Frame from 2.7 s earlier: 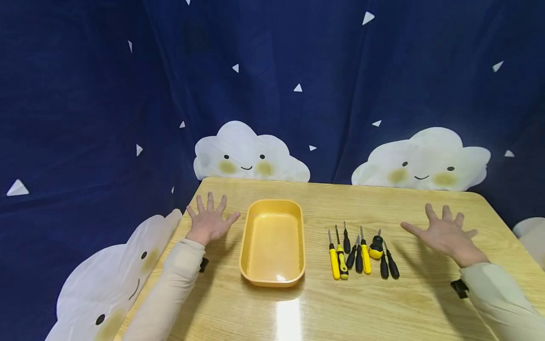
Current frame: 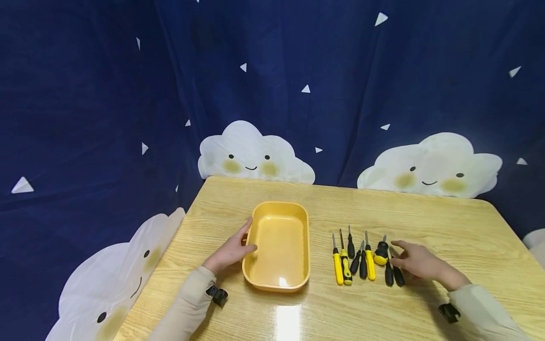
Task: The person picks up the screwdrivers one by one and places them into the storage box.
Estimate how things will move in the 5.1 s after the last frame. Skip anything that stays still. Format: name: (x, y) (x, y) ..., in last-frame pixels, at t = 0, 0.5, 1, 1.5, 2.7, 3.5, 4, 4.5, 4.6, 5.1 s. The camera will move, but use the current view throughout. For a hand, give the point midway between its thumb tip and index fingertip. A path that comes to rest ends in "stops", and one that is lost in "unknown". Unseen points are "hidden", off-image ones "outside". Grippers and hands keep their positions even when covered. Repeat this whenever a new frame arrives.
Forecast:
small black screwdriver: (396, 269) (396, 269) (395, 262) (395, 262) (385, 253) (361, 239) (344, 236) (324, 234) (321, 232) (305, 229)
right hand: (393, 251) (391, 254) (395, 257) (396, 261) (382, 240) (360, 227) (342, 226) (324, 224) (321, 223) (306, 220)

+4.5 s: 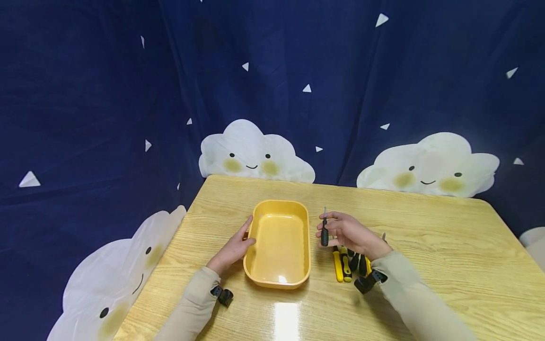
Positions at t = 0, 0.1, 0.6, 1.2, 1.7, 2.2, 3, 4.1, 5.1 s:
small black screwdriver: (324, 231) (321, 230) (306, 226) (288, 219) (275, 220) (267, 227) (263, 239) (262, 235) (262, 235)
right hand: (324, 222) (321, 221) (306, 217) (290, 211) (278, 212) (268, 221) (265, 235) (289, 206) (333, 217)

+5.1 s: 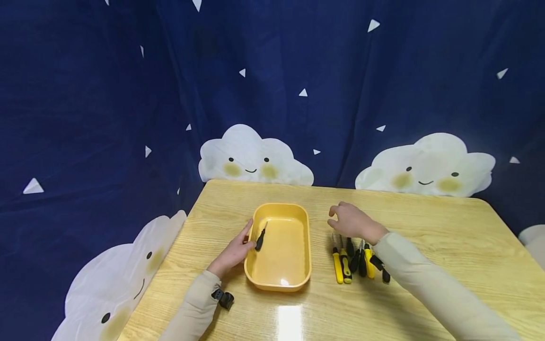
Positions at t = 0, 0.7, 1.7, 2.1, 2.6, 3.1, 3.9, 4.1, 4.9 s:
stubby black and yellow screwdriver: (379, 250) (379, 250) (379, 250) (381, 251) (381, 250) (380, 246) (380, 242) (378, 243) (365, 239)
right hand: (331, 219) (360, 229) (383, 247) (384, 251) (385, 253) (384, 248) (381, 247) (378, 239) (366, 228)

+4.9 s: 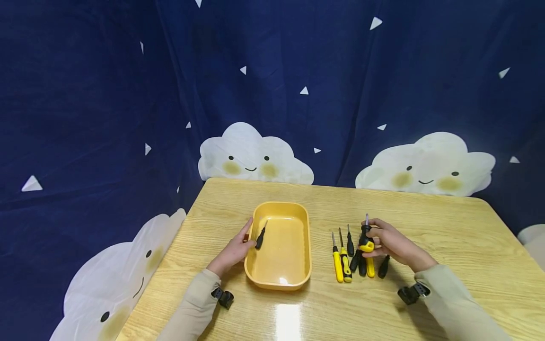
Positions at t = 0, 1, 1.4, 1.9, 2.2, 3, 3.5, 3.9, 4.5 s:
stubby black and yellow screwdriver: (366, 238) (336, 234) (321, 232) (302, 229) (294, 224) (277, 220) (271, 224) (270, 234) (272, 240)
right hand: (366, 227) (335, 223) (318, 221) (301, 217) (295, 215) (277, 210) (271, 215) (269, 225) (270, 235)

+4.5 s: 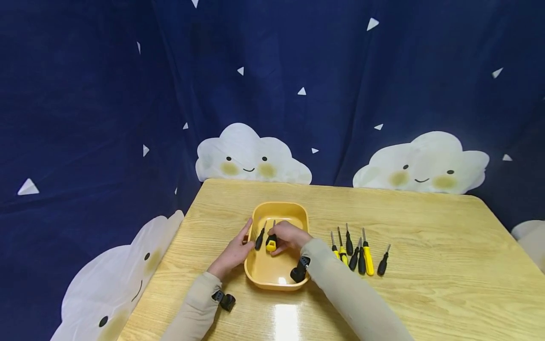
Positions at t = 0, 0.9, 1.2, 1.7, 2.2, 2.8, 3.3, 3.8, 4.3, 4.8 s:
right hand: (269, 235) (273, 234) (273, 232) (270, 225) (281, 218) (315, 216) (340, 220) (362, 231) (378, 246) (386, 259)

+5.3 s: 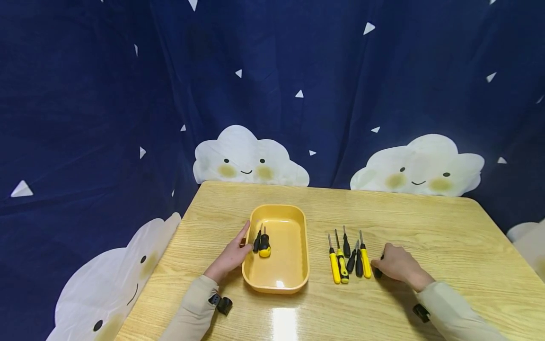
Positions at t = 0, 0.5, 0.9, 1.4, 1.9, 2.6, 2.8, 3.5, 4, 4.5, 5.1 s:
small black screwdriver: (379, 266) (381, 258) (381, 258) (382, 257) (381, 260) (371, 258) (366, 255) (343, 241) (329, 239) (313, 237) (301, 232)
right hand: (381, 261) (383, 262) (386, 261) (386, 259) (377, 251) (367, 245) (361, 242) (339, 230) (326, 229) (311, 227) (299, 224)

